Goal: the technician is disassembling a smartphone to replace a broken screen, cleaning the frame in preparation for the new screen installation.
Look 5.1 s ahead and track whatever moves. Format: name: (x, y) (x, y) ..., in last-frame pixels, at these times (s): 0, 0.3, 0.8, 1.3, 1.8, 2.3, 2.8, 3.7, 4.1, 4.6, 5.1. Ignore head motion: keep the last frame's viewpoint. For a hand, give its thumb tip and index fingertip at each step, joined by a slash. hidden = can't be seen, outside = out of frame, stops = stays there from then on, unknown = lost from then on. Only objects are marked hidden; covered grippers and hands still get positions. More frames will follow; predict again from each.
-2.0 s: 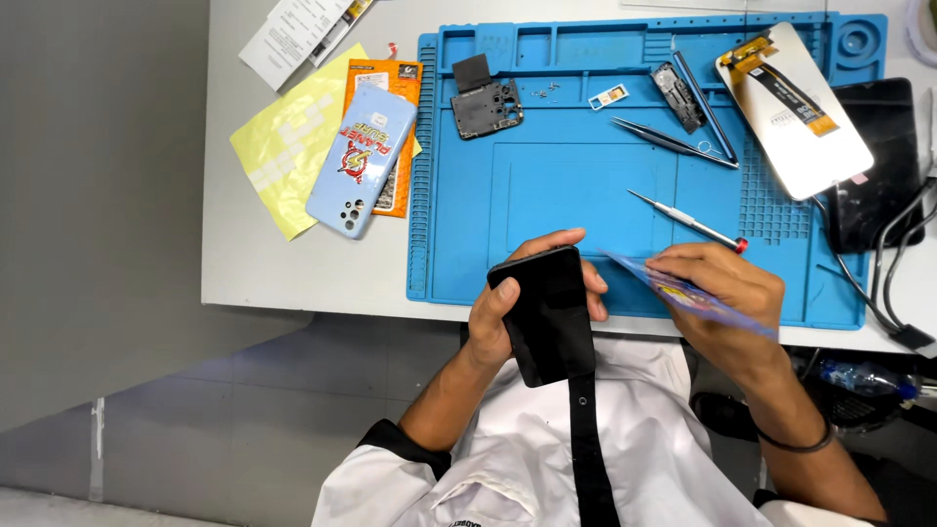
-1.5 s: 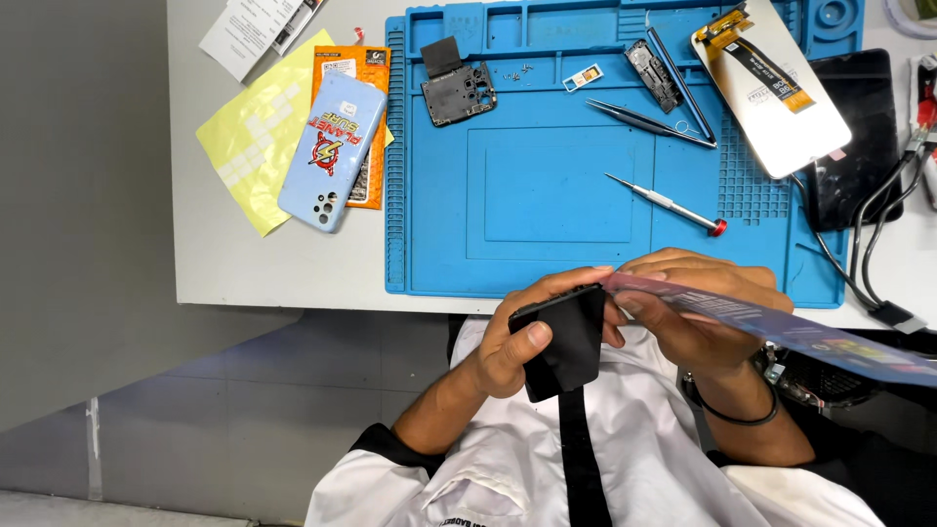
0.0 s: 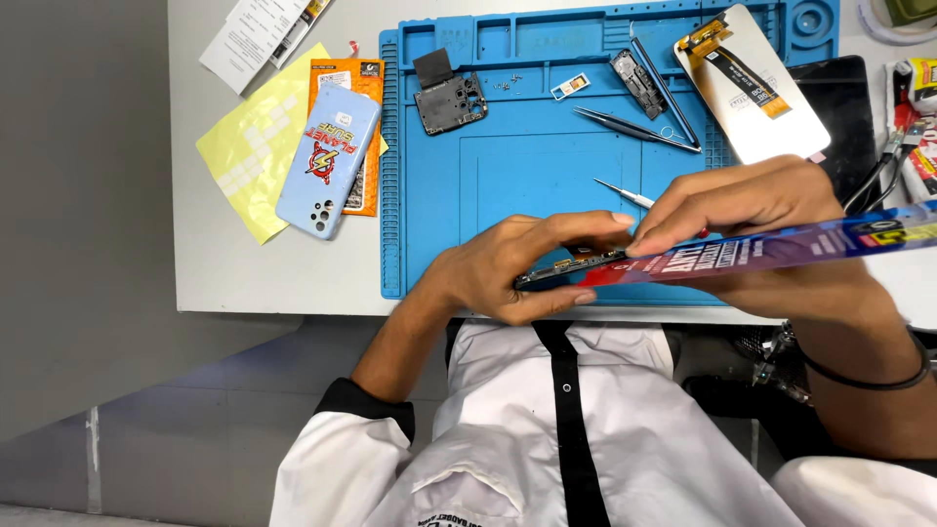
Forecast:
black phone frame with silver plate: (571, 269) (579, 260) (593, 270) (584, 272) (588, 285) (576, 292) (567, 273) (443, 235) (463, 247) (495, 243) (498, 237)
broken phone screen with flex cable: (568, 278) hidden hidden hidden hidden hidden hidden (441, 239) (462, 253) (497, 250) (500, 243)
printed plastic screen protector sheet: (761, 249) (758, 217) (771, 343) (757, 360) (724, 362) (721, 357) (710, 328) (607, 301) (593, 293) (667, 185) (680, 224)
left hand: (584, 288)/(613, 230) (583, 261)/(576, 254) (576, 292)/(583, 281) (567, 299)/(578, 284) (559, 297)/(580, 305) (557, 308)/(574, 316) (557, 287)/(558, 283) (399, 208)/(358, 220) (445, 242)/(437, 224) (550, 287)/(535, 218) (554, 279)/(541, 212)
right hand: (678, 281)/(629, 255) (611, 271)/(620, 255) (645, 300)/(622, 277) (653, 299)/(613, 282) (648, 311)/(605, 297) (595, 319)/(606, 308) (578, 276)/(585, 289) (520, 263)/(513, 262) (505, 263)/(500, 259) (570, 227)/(599, 218) (557, 242)/(593, 235)

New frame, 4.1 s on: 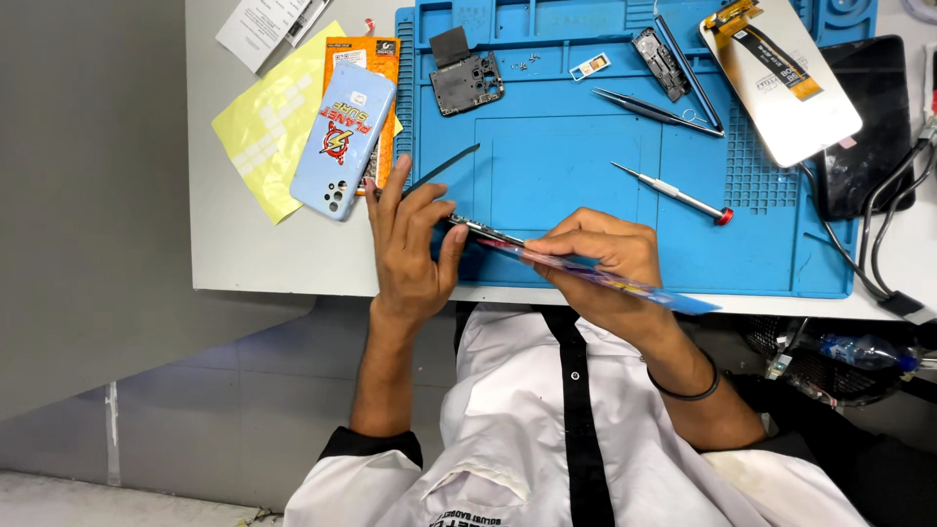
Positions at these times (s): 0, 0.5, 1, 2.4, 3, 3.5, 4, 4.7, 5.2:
black phone frame with silver plate: (483, 233) (514, 230) (518, 224) (529, 228) (545, 222) (555, 219) (596, 207) (611, 195) (551, 205)
broken phone screen with flex cable: (482, 239) (517, 238) (520, 230) (535, 241) (549, 230) (556, 223) (583, 220) (595, 210) (538, 216)
printed plastic screen protector sheet: (615, 283) (697, 174) (710, 214) (708, 312) (756, 258) (746, 257) (801, 331) (771, 355) (672, 330)
left hand: (464, 227)/(457, 210) (568, 276)/(557, 205) (573, 268)/(563, 199) (591, 261)/(547, 227) (616, 252)/(586, 204) (628, 249)/(603, 191) (643, 244)/(573, 186) (657, 241)/(571, 178) (555, 194)/(497, 197)
right hand: (525, 250)/(520, 246) (592, 216)/(622, 207) (578, 230)/(614, 225) (594, 250)/(609, 267) (637, 241)/(649, 249) (625, 236)/(648, 237) (665, 240)/(673, 247) (652, 247)/(667, 244) (564, 248)/(576, 252)

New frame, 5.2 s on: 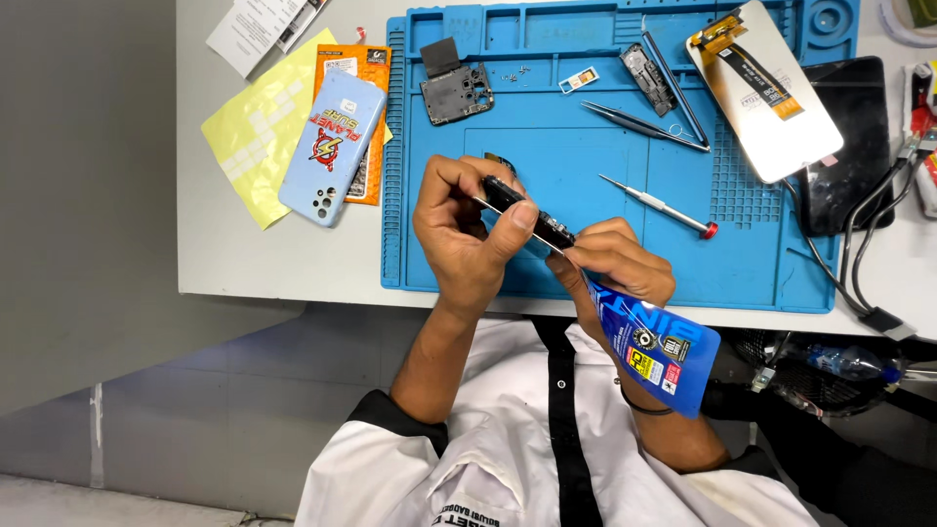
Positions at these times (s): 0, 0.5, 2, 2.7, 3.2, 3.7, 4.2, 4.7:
black phone frame with silver plate: (530, 215) (528, 218) (538, 200) (509, 172) (505, 188) (492, 211) (500, 198) (485, 195)
broken phone screen with flex cable: (517, 225) (503, 252) (493, 270) (497, 320) (536, 363) (551, 365) (555, 357) (560, 354)
printed plastic screen protector sheet: (649, 340) (630, 331) (729, 205) (679, 183) stops
left hand: (533, 204)/(477, 206) (519, 228)/(495, 202) (495, 290)/(506, 179) (489, 191)/(478, 128) (477, 160)/(456, 130) (482, 210)/(492, 147) (503, 205)/(504, 155) (478, 194)/(508, 151)
right hand: (546, 256)/(557, 261) (563, 281)/(558, 264) (634, 259)/(653, 268) (524, 289)/(531, 296) (555, 333)/(559, 340) (570, 335)/(569, 346) (550, 363)/(539, 321) (552, 306)/(583, 278)

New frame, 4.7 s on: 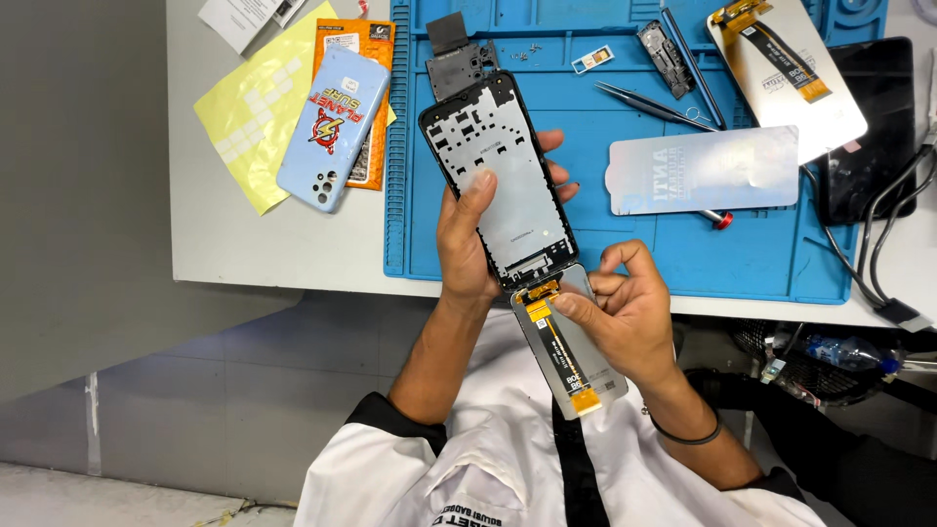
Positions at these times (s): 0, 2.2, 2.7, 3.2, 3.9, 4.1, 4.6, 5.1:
black phone frame with silver plate: (498, 179) (476, 204) (480, 207) (480, 204) (484, 191) (493, 195) (509, 216) (505, 225)
printed plastic screen protector sheet: (703, 170) (703, 170) (703, 170) (703, 170) (703, 170) (691, 172) outside hidden
black tweezers: (659, 110) (659, 110) (659, 110) (659, 110) (671, 66) (698, 131) hidden hidden
left hand: (491, 177)/(523, 132) (413, 195)/(473, 149) (416, 195)/(481, 151) (416, 193)/(478, 147) (426, 192)/(480, 135) (435, 194)/(494, 142) (446, 230)/(532, 171) (492, 272)/(474, 185)

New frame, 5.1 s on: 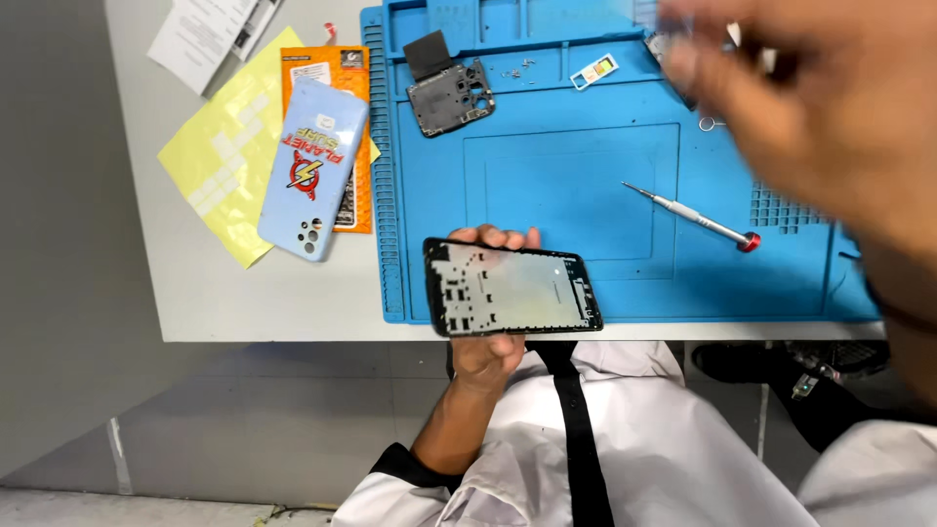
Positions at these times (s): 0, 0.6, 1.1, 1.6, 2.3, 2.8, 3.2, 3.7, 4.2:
black phone frame with silver plate: (512, 288) (564, 346) (564, 350) (564, 360) (557, 356) (567, 364) (565, 365) (567, 280) (545, 260)
black tweezers: hidden (670, 331) (672, 330) (673, 336) (666, 307) (675, 337) (666, 337) (670, 250) (654, 234)
left hand: (502, 348)/(474, 239) (608, 425)/(523, 335) (608, 424)/(526, 342) (621, 423)/(527, 362) (615, 415)/(513, 348) (624, 420)/(530, 373) (618, 419)/(530, 371) (612, 342)/(537, 274) (590, 308)/(545, 213)

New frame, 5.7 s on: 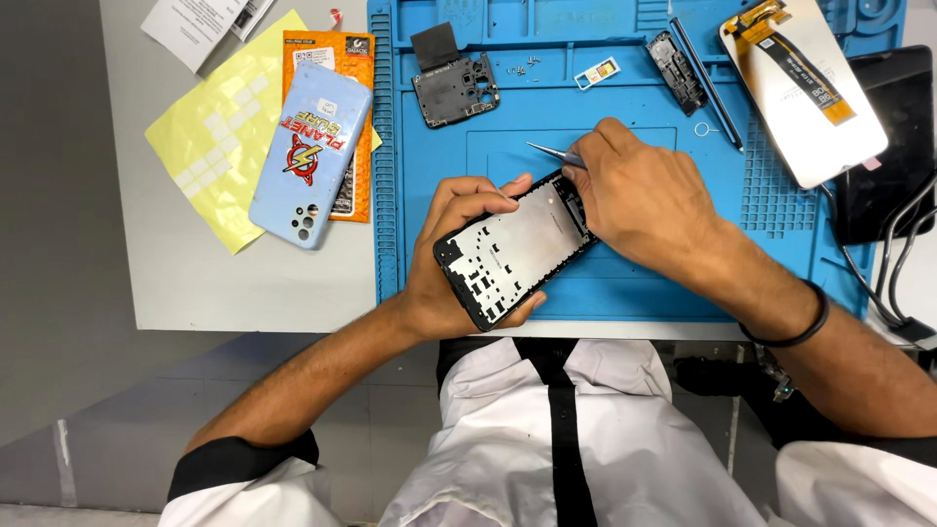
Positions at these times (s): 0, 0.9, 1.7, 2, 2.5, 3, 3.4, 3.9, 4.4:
black phone frame with silver plate: (517, 249) (514, 246) (509, 242) (502, 239) (492, 230) (496, 246) (491, 230) stops
black tweezers: (574, 160) (718, 209) (662, 214) (650, 213) (639, 236) (629, 247) (636, 225) (601, 202) (494, 181)
left hand: (545, 299)/(514, 204) (539, 298)/(508, 207) (526, 308)/(497, 186) (492, 306)/(458, 190) (484, 283)/(446, 186) (496, 303)/(451, 204) (485, 282)/(451, 189) (483, 278)/(453, 182) (473, 272)/(447, 168)
right hand: (571, 169)/(585, 159) (643, 217)/(571, 171) (661, 221)/(670, 202) (651, 221)/(649, 195) (639, 229)/(612, 223) (623, 243)/(612, 237) (633, 221)/(609, 224) (596, 208)/(575, 207) (519, 188)/(497, 192)

